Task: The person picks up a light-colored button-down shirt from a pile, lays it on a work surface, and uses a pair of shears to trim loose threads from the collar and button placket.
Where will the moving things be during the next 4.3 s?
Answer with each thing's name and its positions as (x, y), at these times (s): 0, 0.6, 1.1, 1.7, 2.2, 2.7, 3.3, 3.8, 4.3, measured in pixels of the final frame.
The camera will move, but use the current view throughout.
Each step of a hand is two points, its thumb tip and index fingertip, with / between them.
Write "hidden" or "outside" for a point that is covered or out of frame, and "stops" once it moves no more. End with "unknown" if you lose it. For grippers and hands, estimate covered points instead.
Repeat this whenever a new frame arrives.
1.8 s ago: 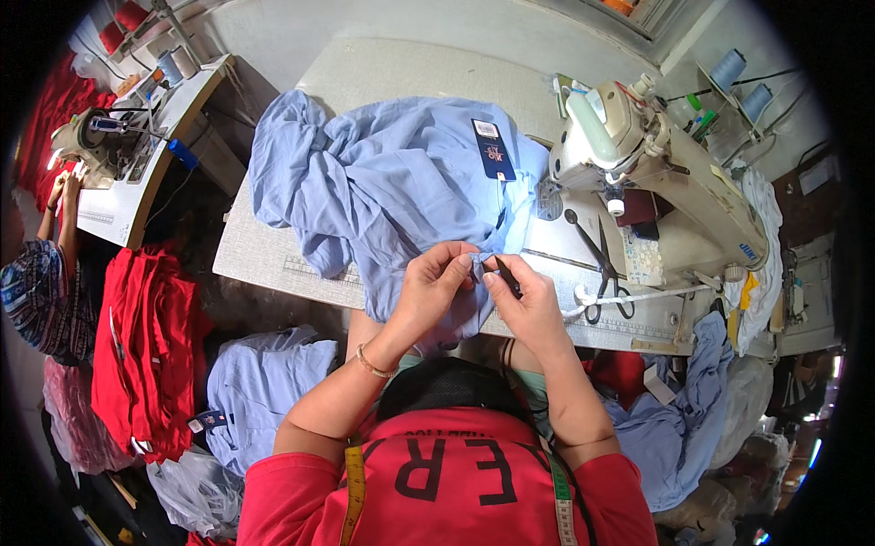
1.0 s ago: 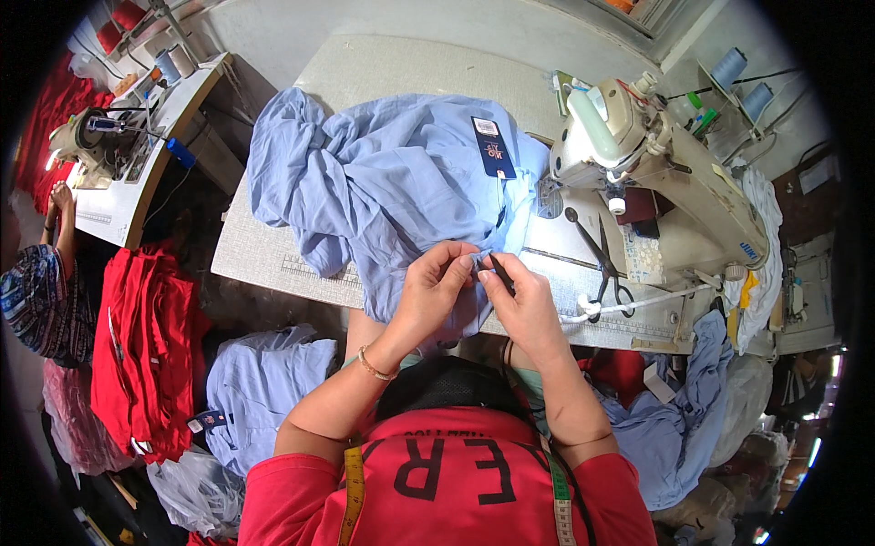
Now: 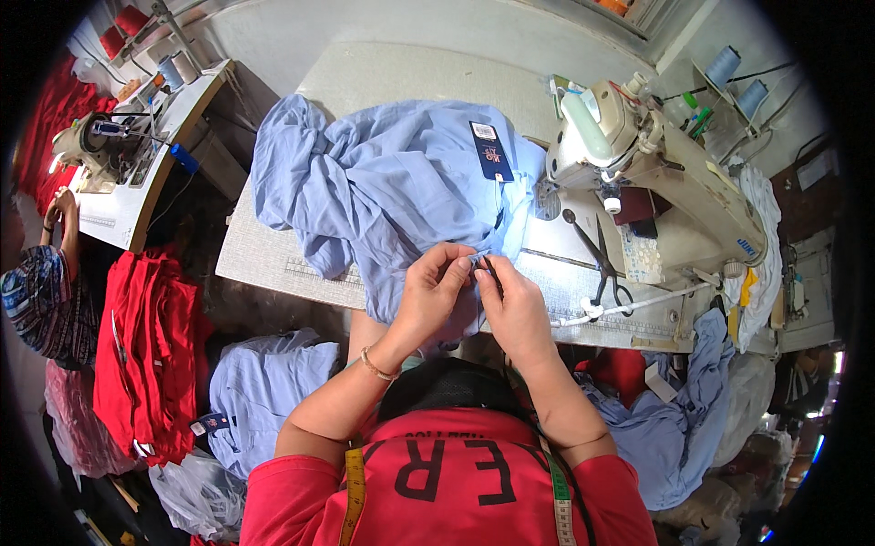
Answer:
small black thread snips: (495, 278) (523, 274) (526, 266) (537, 276) (532, 261) (527, 263) (521, 266) stops
left hand: (468, 260)/(474, 255) (473, 262)/(476, 257) (478, 267)/(484, 261) (482, 267)/(484, 262) (491, 259)/(491, 264) (490, 261)/(490, 270) stops
right hand: (482, 275)/(485, 262) (491, 269)/(498, 256) (504, 255)/(510, 250) (506, 268)/(510, 254) (501, 259)/(500, 259) (515, 256)/(511, 249) (522, 271)/(522, 261) stops

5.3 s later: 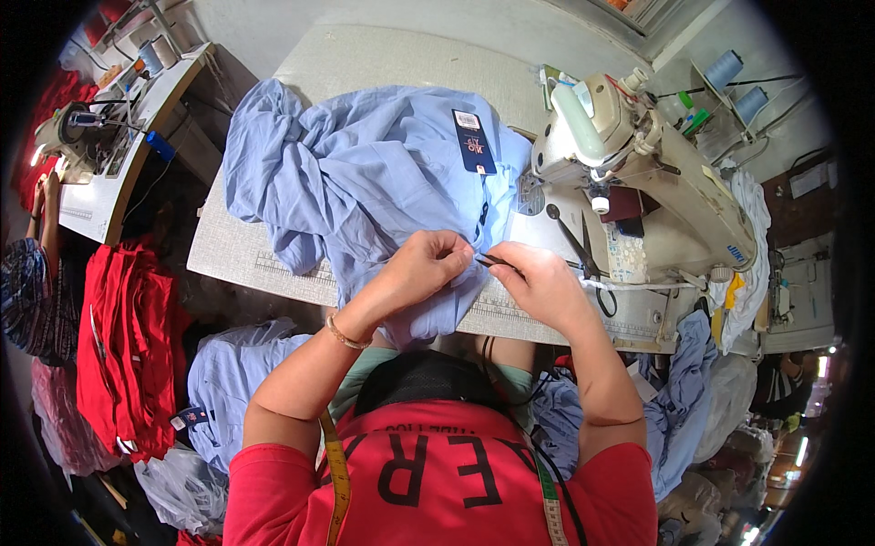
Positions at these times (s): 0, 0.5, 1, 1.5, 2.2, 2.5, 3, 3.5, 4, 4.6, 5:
small black thread snips: (500, 263) (512, 257) (511, 265) (501, 276) (507, 273) (511, 268) (512, 272) (507, 274) (507, 272) (509, 275) (515, 276)
left hand: (473, 254)/(466, 270) (474, 253)/(467, 270) (474, 272)/(471, 265) (466, 279)/(460, 274) (470, 277)/(465, 272) (469, 272)/(466, 278) (463, 278)/(460, 274) (466, 275)/(462, 271) (456, 286)/(454, 284) (436, 269)/(438, 256) (464, 351)/(454, 346)
right hand: (497, 270)/(494, 256) (486, 264)/(485, 245) (488, 268)/(483, 258) (471, 291)/(484, 278) (477, 280)/(480, 270) (485, 270)/(481, 266) (483, 272)/(479, 268) (478, 270)/(477, 270) (481, 269)/(477, 268) (482, 275)/(479, 275) (487, 275)/(485, 273)

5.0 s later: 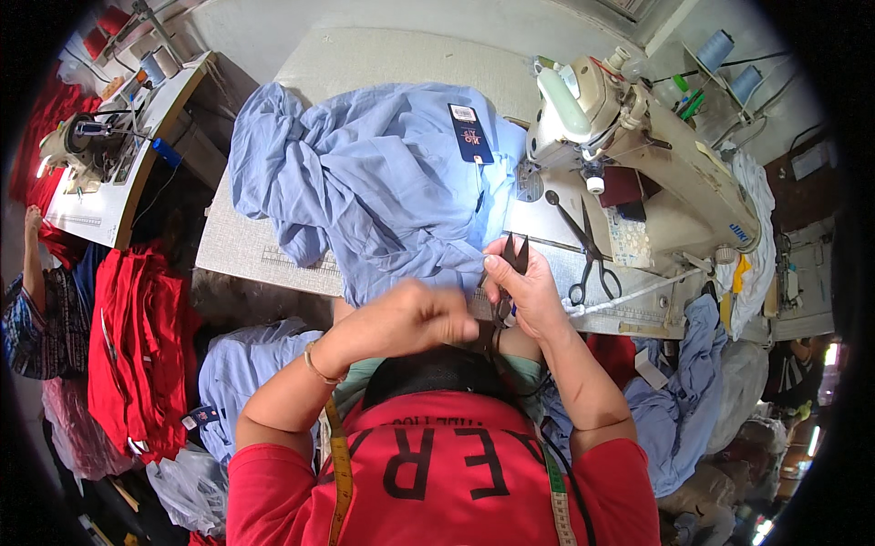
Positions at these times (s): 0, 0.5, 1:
left hand: (466, 335)/(456, 330) (467, 269)/(460, 254) (463, 264)/(453, 257)

